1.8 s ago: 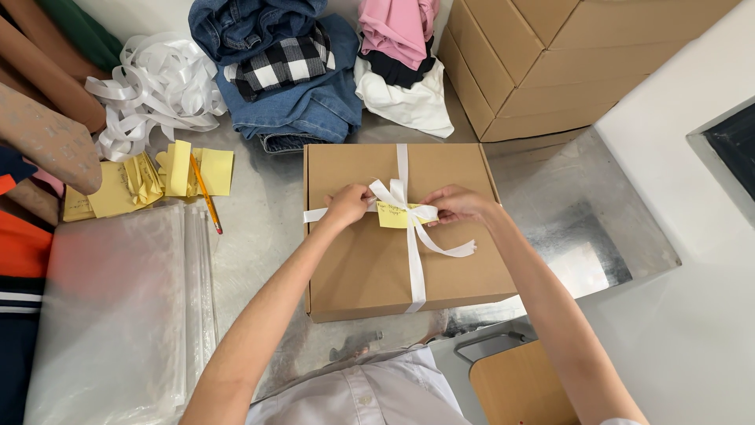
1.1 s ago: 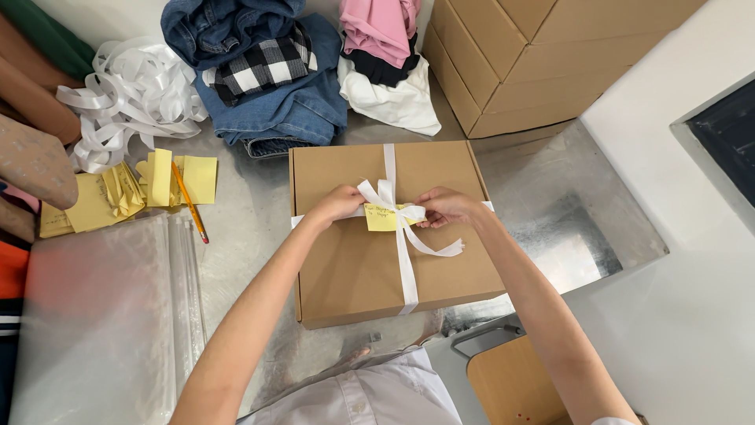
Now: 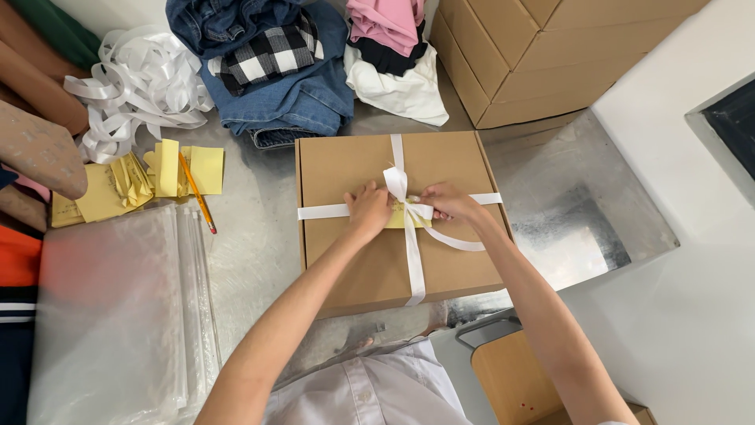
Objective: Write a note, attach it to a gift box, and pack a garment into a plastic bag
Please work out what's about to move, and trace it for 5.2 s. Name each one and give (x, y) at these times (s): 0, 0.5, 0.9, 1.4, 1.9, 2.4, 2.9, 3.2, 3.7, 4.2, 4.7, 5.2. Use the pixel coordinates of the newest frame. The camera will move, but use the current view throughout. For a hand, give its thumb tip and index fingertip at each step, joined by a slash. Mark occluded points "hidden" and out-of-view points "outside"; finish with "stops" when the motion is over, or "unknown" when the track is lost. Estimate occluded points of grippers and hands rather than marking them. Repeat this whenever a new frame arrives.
left hand: (389, 199)/(388, 201) (376, 199)/(375, 201) (372, 224)/(376, 194) (393, 229)/(385, 205) (397, 228)/(391, 203) (349, 213)/(338, 191) (385, 226)/(376, 194) (395, 237)/(390, 210) (383, 234)/(382, 214) (378, 234)/(377, 219) (332, 214)/(323, 193) (301, 210)/(275, 209)
right hand: (419, 200)/(418, 204) (423, 198)/(426, 199) (423, 199)/(415, 181) (401, 223)/(407, 198) (395, 229)/(400, 204) (443, 216)/(452, 192) (418, 227)/(413, 201) (396, 236)/(392, 213) (408, 233)/(401, 212) (413, 231)/(405, 213) (452, 216)/(447, 200) (428, 221)/(427, 194)

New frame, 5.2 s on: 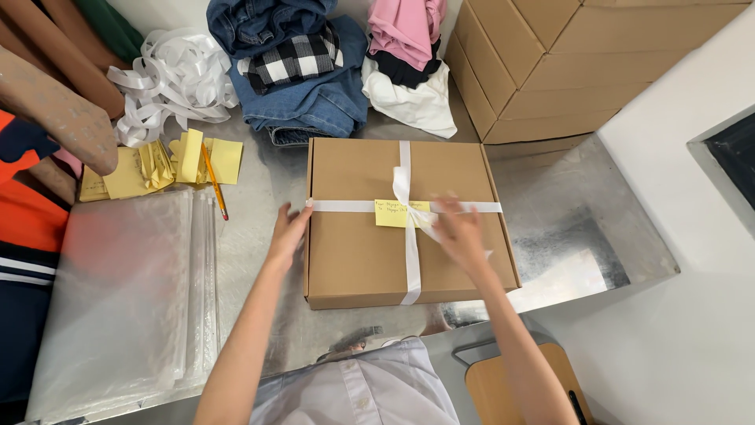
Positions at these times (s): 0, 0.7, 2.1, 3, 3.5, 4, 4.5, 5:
cardboard gift box with white ribbon: (408, 220) (419, 219) (583, 202) (560, 196) (556, 185) stops
left hand: (312, 204)/(288, 202) (346, 194)/(336, 209) (603, 212)/(567, 220) (583, 239)/(562, 232) (523, 219)/(510, 206) (345, 292)/(349, 260) outside/(105, 394) (101, 306)/(132, 285)
right hand: (432, 225)/(432, 200) (509, 214)/(494, 229) (677, 259)/(660, 276) (577, 254)/(592, 236) (597, 237)/(603, 210) (583, 218)/(567, 210) (360, 275)/(348, 280) (344, 211)/(336, 213)

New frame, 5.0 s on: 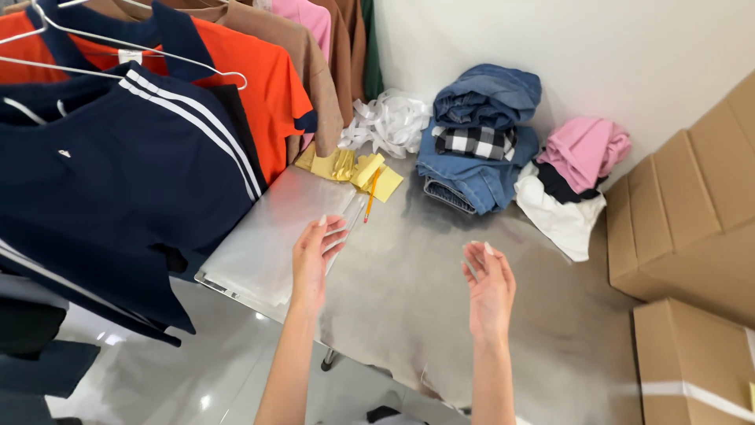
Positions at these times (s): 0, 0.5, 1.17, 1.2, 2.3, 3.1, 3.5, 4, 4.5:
clear plastic zip bag: hidden hidden (297, 246) (298, 245) (278, 230) (319, 238) (383, 283) (410, 300) (420, 301)
left hand: (323, 220)/(338, 219) (332, 225)/(326, 219) (339, 246)/(326, 236) (339, 247)/(328, 236) (319, 216)/(318, 229) (404, 239)/(398, 249) (457, 253)/(457, 257) (503, 227)/(505, 228) (514, 231)/(510, 243)
right hand: (488, 249)/(480, 249) (456, 212)/(449, 212) (372, 221)/(369, 225) (367, 222)/(365, 225) (315, 218)/(324, 220) (396, 214)/(390, 212) (484, 263)/(477, 265) (507, 273)/(506, 266) (518, 242)/(514, 247)

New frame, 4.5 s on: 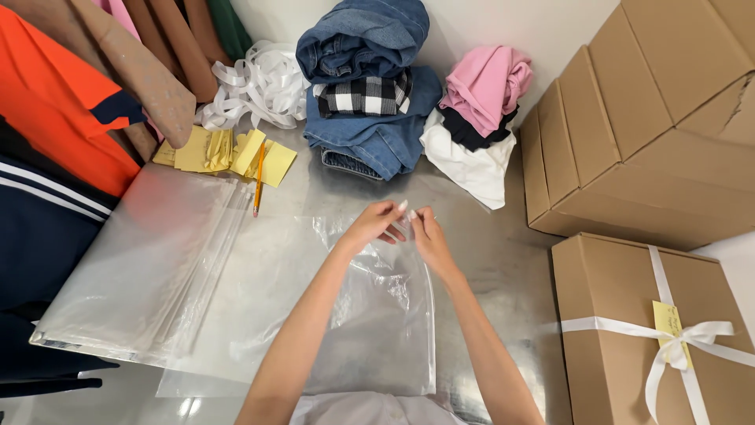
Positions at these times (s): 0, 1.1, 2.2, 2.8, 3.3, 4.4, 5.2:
clear plastic zip bag: (313, 307) (365, 278) (336, 273) (292, 273) (293, 274) (315, 242) (331, 229)
left hand: (406, 206)/(406, 219) (325, 160)/(333, 164) (279, 235)/(278, 226) (381, 229)/(362, 235) (383, 222)/(377, 229) (371, 183)/(369, 194) (385, 196)/(379, 208)
right hand: (415, 215)/(413, 221) (481, 265)/(484, 271) (411, 224)/(408, 224) (380, 223)/(369, 222) (384, 237)/(377, 226) (449, 176)/(455, 167) (488, 108)/(502, 74)

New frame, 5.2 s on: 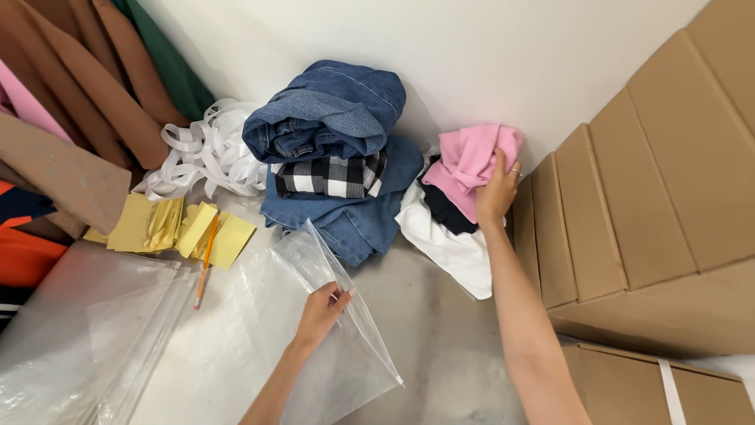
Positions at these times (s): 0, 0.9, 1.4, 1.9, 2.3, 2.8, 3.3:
clear plastic zip bag: (283, 336) (264, 372) (276, 364) (278, 363) (284, 378) (331, 370) (325, 359)
pink garment: (472, 165) (431, 364) (424, 368) (416, 366) (379, 377) (334, 374) (329, 372)
left hand: (353, 292)/(345, 304) (359, 334)/(349, 342) (393, 348)/(389, 349) (385, 366)/(373, 364) (400, 348)/(388, 355) (421, 402)/(411, 402) (340, 375)/(301, 348)
right hand: (479, 183)/(496, 150) (486, 331)/(511, 315) (475, 354)/(485, 328) (431, 355)/(435, 327) (403, 359)/(389, 351) (379, 384)/(391, 349) (341, 364)/(376, 336)

